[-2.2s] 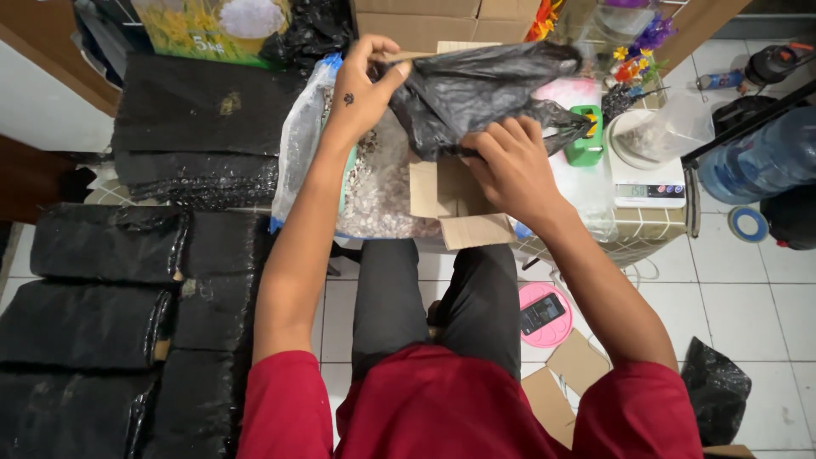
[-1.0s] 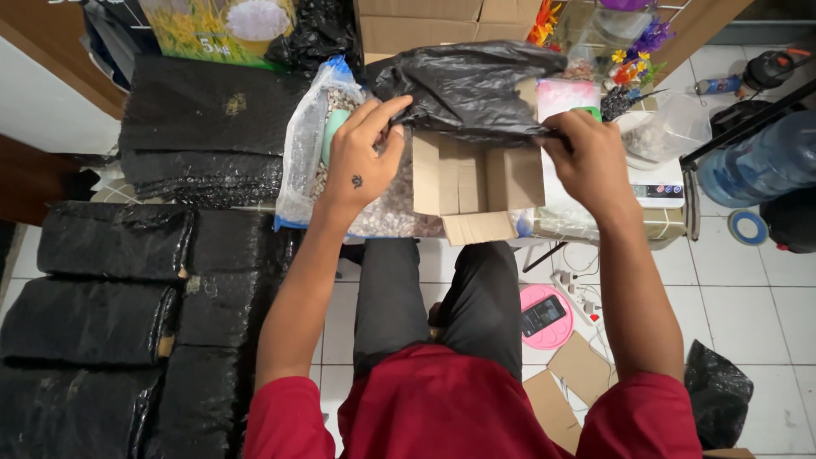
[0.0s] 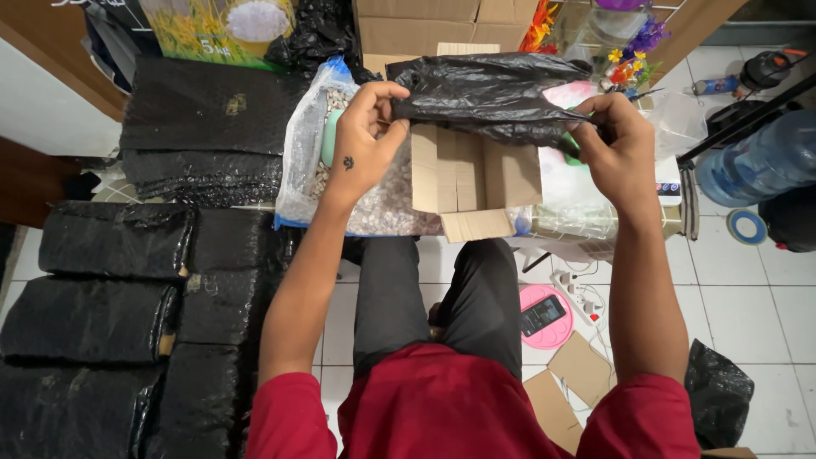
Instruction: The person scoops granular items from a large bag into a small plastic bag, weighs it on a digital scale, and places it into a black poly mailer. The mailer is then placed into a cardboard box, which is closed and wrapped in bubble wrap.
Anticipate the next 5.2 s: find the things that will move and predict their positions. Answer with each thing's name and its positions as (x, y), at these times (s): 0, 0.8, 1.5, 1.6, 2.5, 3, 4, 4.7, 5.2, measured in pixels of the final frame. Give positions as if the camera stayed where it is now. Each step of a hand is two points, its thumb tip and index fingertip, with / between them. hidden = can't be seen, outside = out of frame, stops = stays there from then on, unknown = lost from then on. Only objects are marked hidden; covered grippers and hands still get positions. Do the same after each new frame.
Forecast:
black plastic carrier bag: (487, 94) (502, 103) (506, 104) (506, 103) (500, 103) (491, 113) (491, 132) (478, 135) (479, 137)
left hand: (404, 127)/(408, 98) (404, 113)/(411, 78) (403, 121)/(401, 104) (398, 121)/(402, 103) (389, 118)/(400, 98) (409, 147)/(407, 111) (395, 157)/(403, 126) (418, 138)/(413, 110) (460, 127)/(459, 93)
right hand: (577, 129)/(579, 118) (594, 115)/(594, 109) (607, 113)/(608, 100) (612, 112)/(613, 100) (603, 132)/(611, 123) (596, 164)/(600, 144) (553, 157)/(562, 138) (481, 150)/(499, 101) (474, 171)/(490, 104)

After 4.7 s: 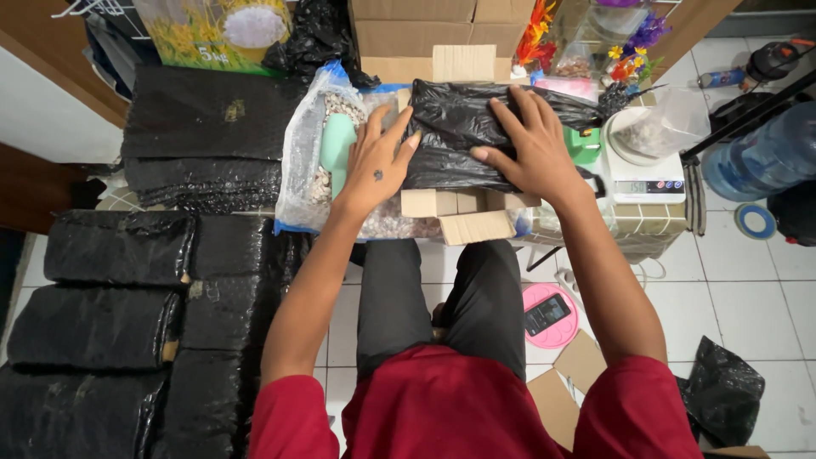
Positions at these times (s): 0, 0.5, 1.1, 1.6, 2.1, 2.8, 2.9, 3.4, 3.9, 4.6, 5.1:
black plastic carrier bag: (474, 136) (476, 138) (470, 139) (475, 137) (476, 140) (479, 142) (481, 145) (486, 148) (493, 149) (513, 150) (512, 131)
left hand: (415, 140)/(409, 112) (455, 129)/(454, 95) (459, 168)/(442, 108) (466, 148)/(435, 105) (465, 157)/(441, 101) (468, 157)/(453, 112) (468, 166)/(453, 120) (455, 183)/(436, 145) (451, 202)/(427, 152) (475, 143)/(472, 137) (660, 93)/(650, 82)
right hand: (477, 151)/(495, 101) (471, 173)/(487, 105) (474, 160)/(495, 103) (495, 128)/(504, 94) (484, 137)/(496, 97) (489, 138)/(505, 91) (487, 141)/(503, 92) (469, 156)/(485, 100) (494, 117)/(520, 76) (589, 90)/(593, 73) (704, 102)/(727, 96)

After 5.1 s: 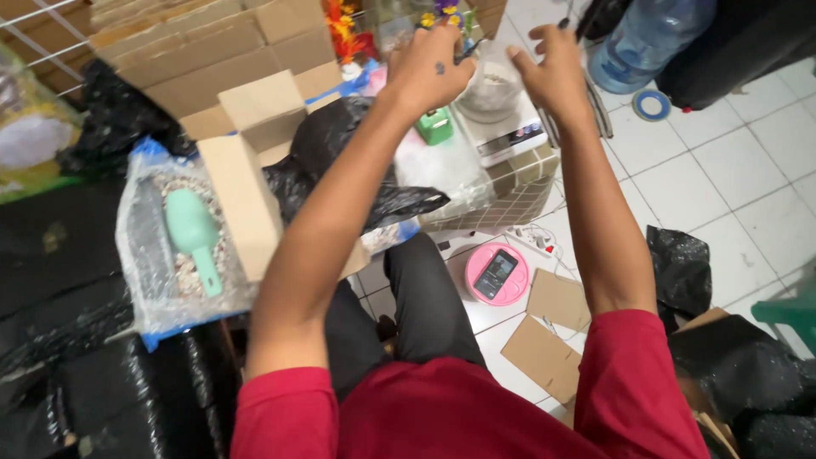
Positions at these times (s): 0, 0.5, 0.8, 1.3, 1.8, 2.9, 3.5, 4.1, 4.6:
small clear bag of pebbles: (492, 84) (492, 96) (493, 94) (493, 94) (489, 97) (491, 86) (496, 75) (499, 63) (499, 61)
left hand: (465, 66)/(454, 57) (472, 77)/(473, 73) (473, 74)/(472, 71) (473, 68)/(475, 52) (490, 66)/(495, 45) (474, 55)/(482, 36) (483, 27)/(487, 16) (489, 24)/(490, 28) (490, 10)/(490, 4)
right hand: (516, 52)/(533, 38) (521, 81)/(520, 84) (524, 74)/(529, 74) (511, 78)/(524, 63) (513, 80)/(511, 61) (532, 52)/(526, 37) (542, 1)/(550, 5) (545, 8)/outside outside

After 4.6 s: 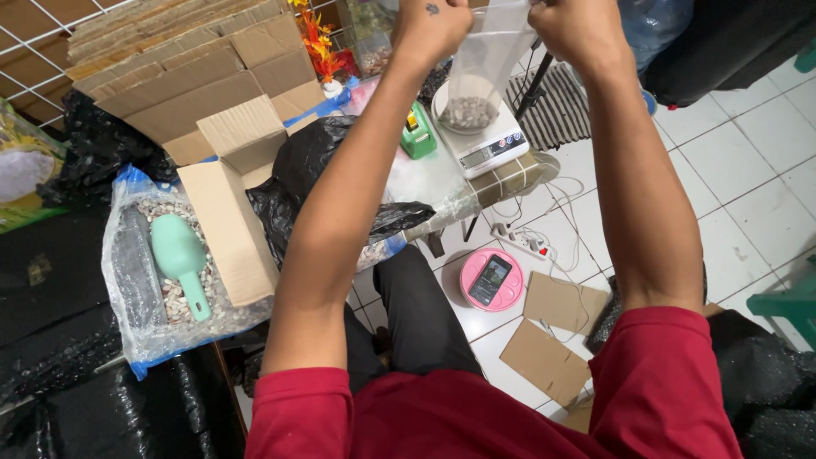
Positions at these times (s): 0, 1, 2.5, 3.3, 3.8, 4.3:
small clear bag of pebbles: (479, 77) (482, 76) (475, 83) (486, 86) (419, 126) (328, 182)
left hand: (466, 27)/(465, 22) (458, 2)/(465, 21) (469, 37)/(459, 38) (462, 11)/(449, 29) (409, 112)/(396, 34) (276, 164)/(305, 134)
right hand: (541, 13)/(541, 12) (533, 11)/(536, 19) (509, 32)/(513, 22) (544, 7)/(565, 4) unknown

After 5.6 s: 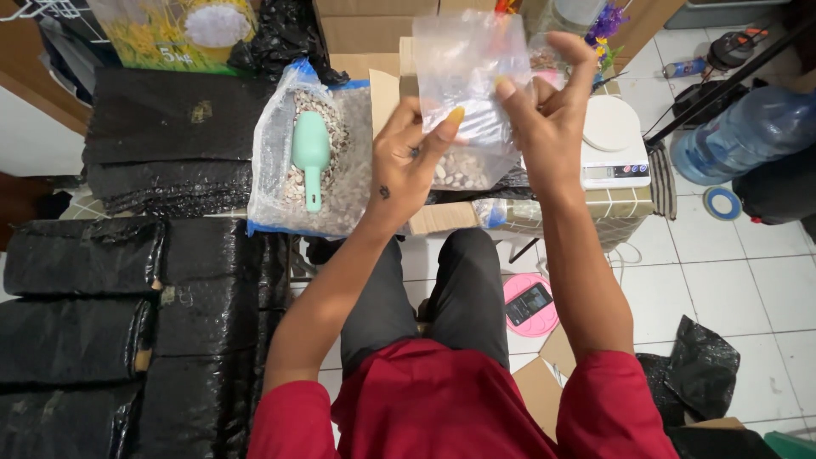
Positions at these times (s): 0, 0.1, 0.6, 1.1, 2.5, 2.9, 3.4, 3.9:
small clear bag of pebbles: (472, 115) (469, 120) (463, 167) (453, 154) (450, 152) (449, 144) (460, 138) (465, 136)
left hand: (455, 131)/(466, 140) (461, 130)/(466, 137) (456, 120)/(464, 141) (446, 100)/(430, 154) (433, 145)/(433, 118) (438, 149)/(433, 118) (472, 203)/(449, 107) (438, 143)/(444, 113)
right hand: (500, 87)/(541, 44) (495, 97)/(500, 91) (515, 111)/(488, 160) (471, 168)/(469, 141) (507, 198)/(481, 148) (496, 158)/(489, 158) (507, 130)/(504, 135) (513, 132)/(509, 141)

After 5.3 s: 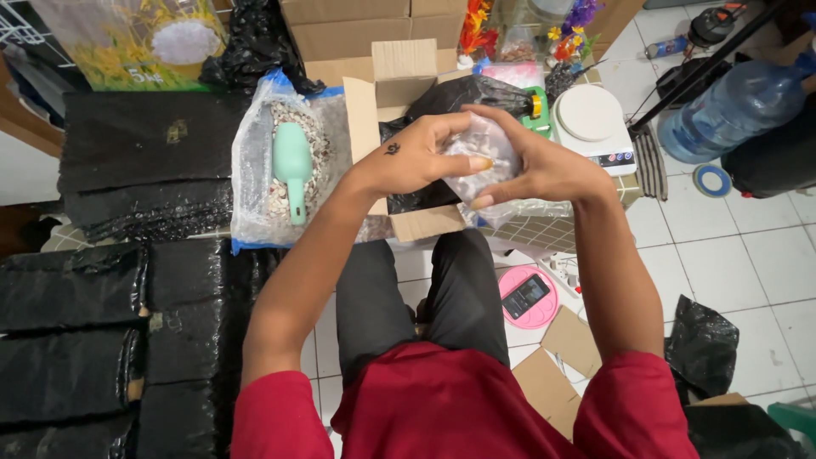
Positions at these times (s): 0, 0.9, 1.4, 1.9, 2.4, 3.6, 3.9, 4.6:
black plastic carrier bag: (446, 108) (446, 108) (471, 117) (478, 115) (469, 131) (499, 118) (493, 123) (498, 141)
small clear bag of pebbles: (482, 159) (604, 127) (550, 132) (532, 128) (515, 138) hidden hidden hidden
left hand: (480, 166)/(492, 140) (526, 186)/(539, 155) (514, 192)/(524, 182) (489, 142)/(464, 166) (439, 169)/(446, 168) (538, 206)/(580, 159) (580, 217)/(612, 155) (463, 149)/(451, 131)
right hand: (484, 207)/(473, 111) (584, 144)/(597, 125) (548, 136)/(547, 128) (524, 143)/(528, 130) (507, 159)/(512, 140) (501, 147)/(504, 148) (508, 163)/(508, 163) (518, 191)/(516, 189)

